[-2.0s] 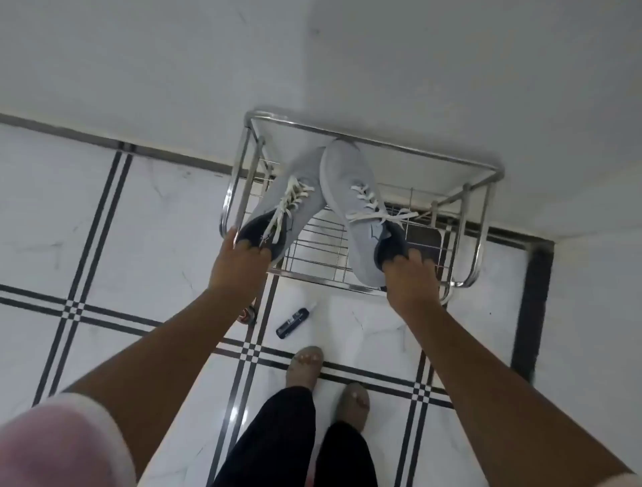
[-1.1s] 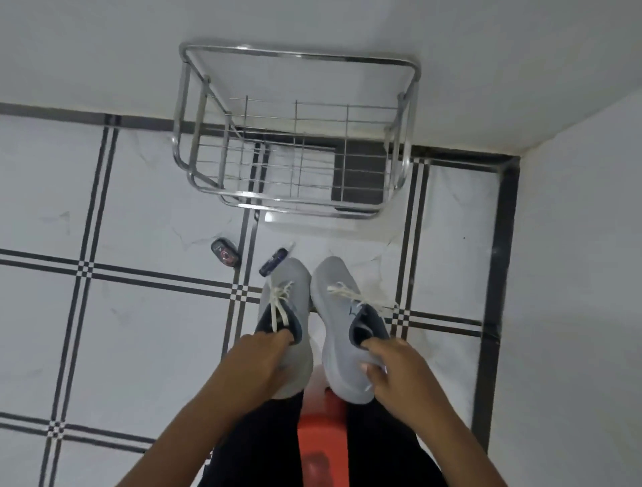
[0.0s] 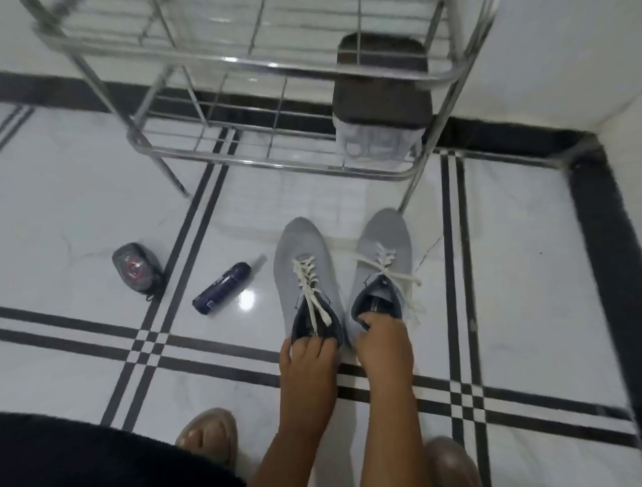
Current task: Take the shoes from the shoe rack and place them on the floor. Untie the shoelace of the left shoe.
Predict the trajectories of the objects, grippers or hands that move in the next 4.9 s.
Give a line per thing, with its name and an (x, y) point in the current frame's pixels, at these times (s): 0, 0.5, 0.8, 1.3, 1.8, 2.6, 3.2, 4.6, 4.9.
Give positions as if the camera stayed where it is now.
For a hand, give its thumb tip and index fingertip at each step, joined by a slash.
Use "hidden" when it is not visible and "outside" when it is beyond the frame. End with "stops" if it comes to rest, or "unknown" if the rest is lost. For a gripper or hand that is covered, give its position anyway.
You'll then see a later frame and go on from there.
grey sneaker: (308, 281) (289, 400) (279, 441) (279, 417) (286, 431) (276, 449) (278, 440) (280, 449) (276, 446)
grey sneaker: (382, 273) (369, 362) (367, 377) stops
white shoelace: (309, 284) (290, 405) (280, 433) (280, 416) (266, 471) (272, 432) (275, 428) (266, 437) (268, 427)
white shoelace: (385, 267) (373, 341) stops
left hand: (330, 370)/(338, 359) (314, 483)/(312, 469) (252, 477)/(255, 456) (259, 443)/(274, 423) (274, 449)/(277, 444) (215, 435)/(210, 431) (252, 452)/(247, 453) (167, 441)/(181, 407) (232, 438)/(212, 425)
right hand: (364, 330)/(358, 309) (350, 427)/(340, 408) (307, 477)/(283, 486) (288, 450)/(280, 473) (287, 413)/(290, 433) (325, 401)/(321, 401) (296, 453)/(305, 449) (315, 446)/(318, 473) (299, 436)/(290, 422)

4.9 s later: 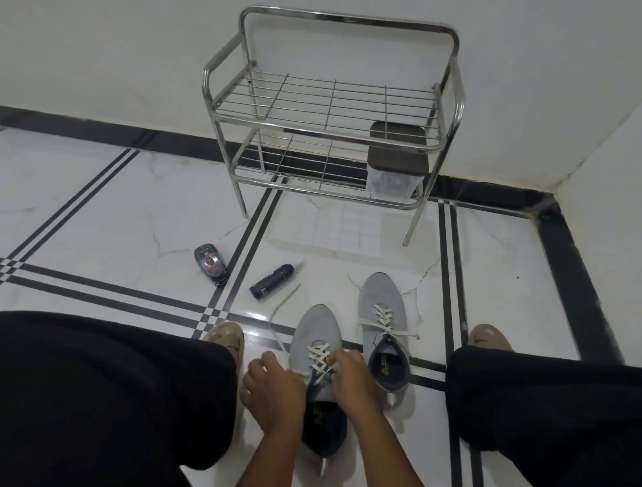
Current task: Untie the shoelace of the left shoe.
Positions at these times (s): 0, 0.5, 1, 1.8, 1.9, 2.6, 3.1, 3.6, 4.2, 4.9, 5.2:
grey sneaker: (319, 377) (319, 379) (320, 383) (315, 382) (315, 381) (310, 389) (310, 389) (316, 390) (323, 397) stops
white shoelace: (316, 357) (321, 364) (320, 357) (315, 359) (317, 359) (310, 363) (312, 367) (311, 371) (326, 371) stops
left hand: (288, 368)/(273, 361) (293, 383)/(298, 381) (295, 385)/(304, 384) (316, 379)/(315, 363) (317, 385)/(314, 372) (322, 383)/(317, 364) (294, 348)/(288, 345) (264, 354)/(236, 359) (295, 386)/(300, 386) (298, 387)/(295, 385) (320, 386)/(318, 371)
right hand: (334, 374)/(328, 365) (351, 342)/(347, 363) (318, 377)/(319, 373) (326, 400)/(329, 397) (318, 411)/(326, 402) (333, 399)/(331, 397) (335, 401)/(329, 397) (332, 399)/(334, 398) (343, 350)/(334, 369) (362, 337)/(378, 320) (320, 411)/(328, 401)

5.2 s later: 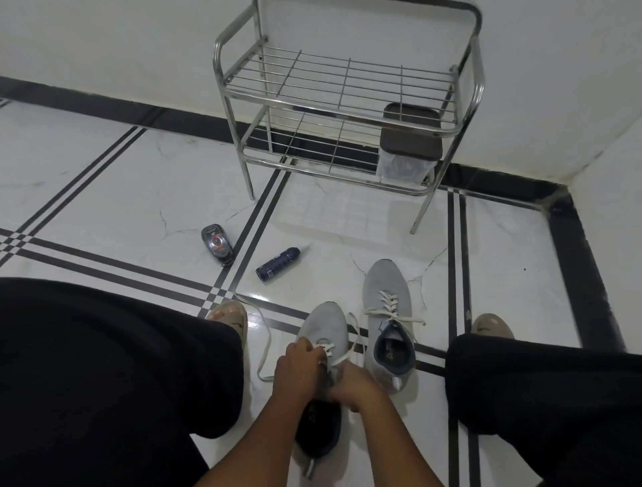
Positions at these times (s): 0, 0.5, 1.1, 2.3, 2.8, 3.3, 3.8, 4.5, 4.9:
grey sneaker: (323, 377) (311, 381) (318, 379) (324, 382) (326, 386) (325, 386) (322, 391) (314, 391) (320, 391)
white shoelace: (327, 350) (308, 357) (314, 356) (305, 356) (306, 357) (308, 360) (324, 361) (312, 361) (330, 364)
left hand: (325, 365)/(323, 351) (282, 349)/(295, 352) (245, 329)/(258, 328) (297, 367)/(301, 373) (308, 365)/(312, 369) (304, 367)/(308, 371) (320, 361)/(315, 349) (288, 358)/(297, 360) (321, 362)/(320, 356)
right hand: (323, 389)/(332, 380) (329, 381)/(332, 383) (338, 385)/(332, 384) (311, 374)/(324, 358) (328, 359)/(325, 354) (329, 359)/(329, 359) (366, 327)/(375, 320) (339, 390)/(339, 386) (333, 388)/(336, 385)

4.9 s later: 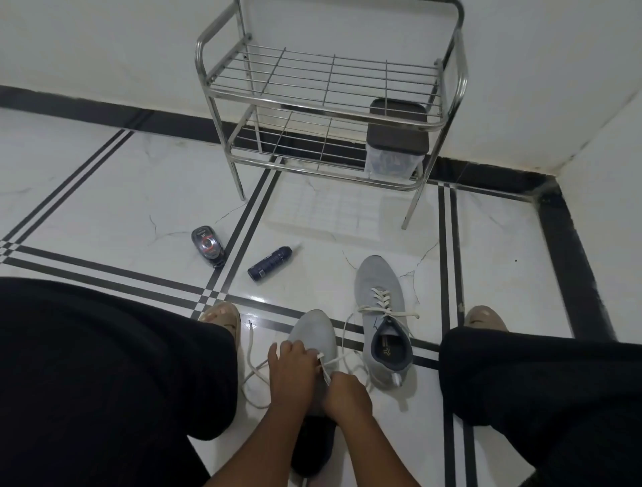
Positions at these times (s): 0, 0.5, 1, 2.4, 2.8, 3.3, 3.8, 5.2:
white shoelace: (323, 362) (323, 362) (327, 363) (287, 357) (293, 363) (308, 358) (304, 362) (325, 365)
left hand: (314, 360)/(313, 354) (313, 359)/(312, 362) (320, 364)/(315, 358) (297, 365)/(302, 367) (295, 369)/(300, 370) (296, 370)/(300, 371) (293, 373)/(298, 374) (313, 358)/(313, 359)
right hand: (326, 385)/(329, 383) (329, 390)/(331, 388) (330, 389)/(331, 388) (313, 360)/(314, 356) (317, 351)/(318, 355) (352, 288)/(347, 292) (367, 308)/(361, 304) (328, 385)/(342, 375)

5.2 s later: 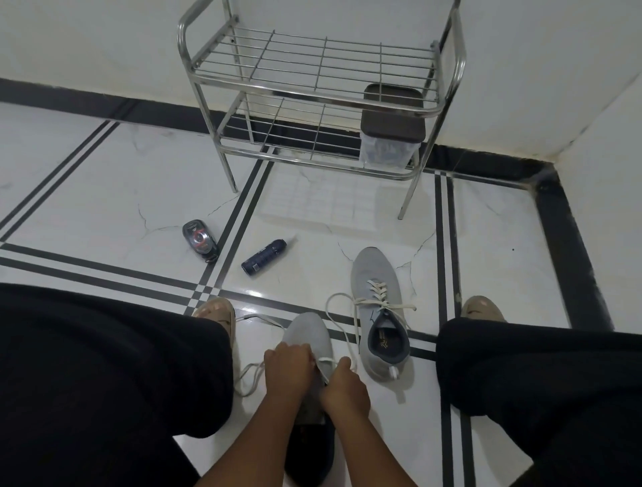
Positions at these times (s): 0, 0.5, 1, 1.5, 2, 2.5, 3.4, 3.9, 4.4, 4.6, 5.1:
white shoelace: (321, 359) (269, 350) (298, 344) (282, 345) (270, 350) (284, 358) (279, 341) (321, 308) (336, 312) (328, 310) (328, 312)
left hand: (309, 353)/(310, 354) (308, 361)/(301, 349) (265, 332)/(269, 329) (320, 358)/(319, 359) (314, 361)/(310, 357) (279, 340)/(286, 336) (300, 364)/(301, 366) (300, 365)/(301, 373) (298, 366)/(299, 371) (298, 366)/(301, 375) (299, 357)/(298, 364)
right hand: (325, 380)/(339, 369) (322, 383)/(339, 374) (331, 381)/(344, 371) (324, 383)/(336, 373) (315, 385)/(326, 374) (328, 386)/(337, 374) (318, 356)/(310, 357) (327, 342)/(325, 336) (367, 292)/(362, 293) (328, 348)/(327, 340) (343, 317)/(334, 323)

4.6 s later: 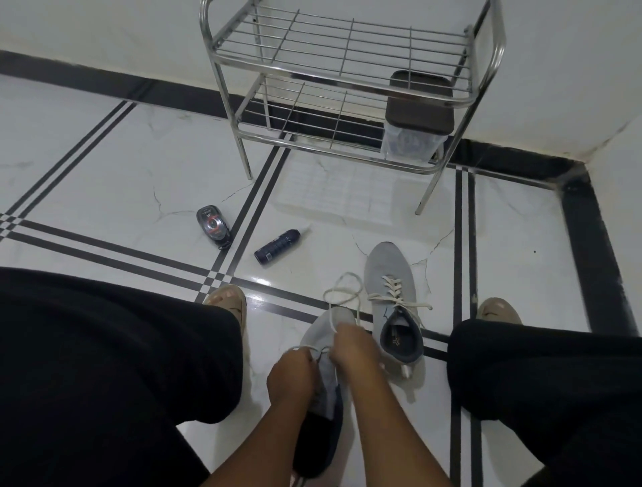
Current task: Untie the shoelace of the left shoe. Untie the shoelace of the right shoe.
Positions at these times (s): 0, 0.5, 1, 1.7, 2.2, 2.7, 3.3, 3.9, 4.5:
grey sneaker: (322, 390) (325, 384) (326, 384) (325, 395) (325, 395) (323, 370) (332, 324) stops
grey sneaker: (393, 306) (393, 306) (393, 306) (393, 306) (393, 306) (393, 306) (393, 306) (398, 315) (404, 324)
white shoelace: (342, 304) (342, 306) (344, 300) (326, 326) (382, 327) (571, 225) (482, 338) (499, 339) (499, 339)
white shoelace: (394, 294) (394, 294) (394, 294) (394, 294) (394, 294) (394, 294) (394, 294) (393, 297) (408, 315)
left hand: (308, 359)/(310, 368) (310, 350)/(308, 356) (319, 347)/(303, 336) (316, 233)/(325, 231) (373, 359)/(376, 357) (329, 345)/(313, 355) (390, 307)/(386, 307) (388, 325)/(387, 323) (404, 334)/(404, 321)
right hand: (339, 342)/(338, 334) (356, 312)/(347, 317) (348, 317)/(346, 325) (317, 313)/(307, 340) (398, 271)/(392, 283) (508, 224)/(526, 230) (479, 308)/(487, 316) (403, 297)/(400, 300) (424, 336)/(412, 326)

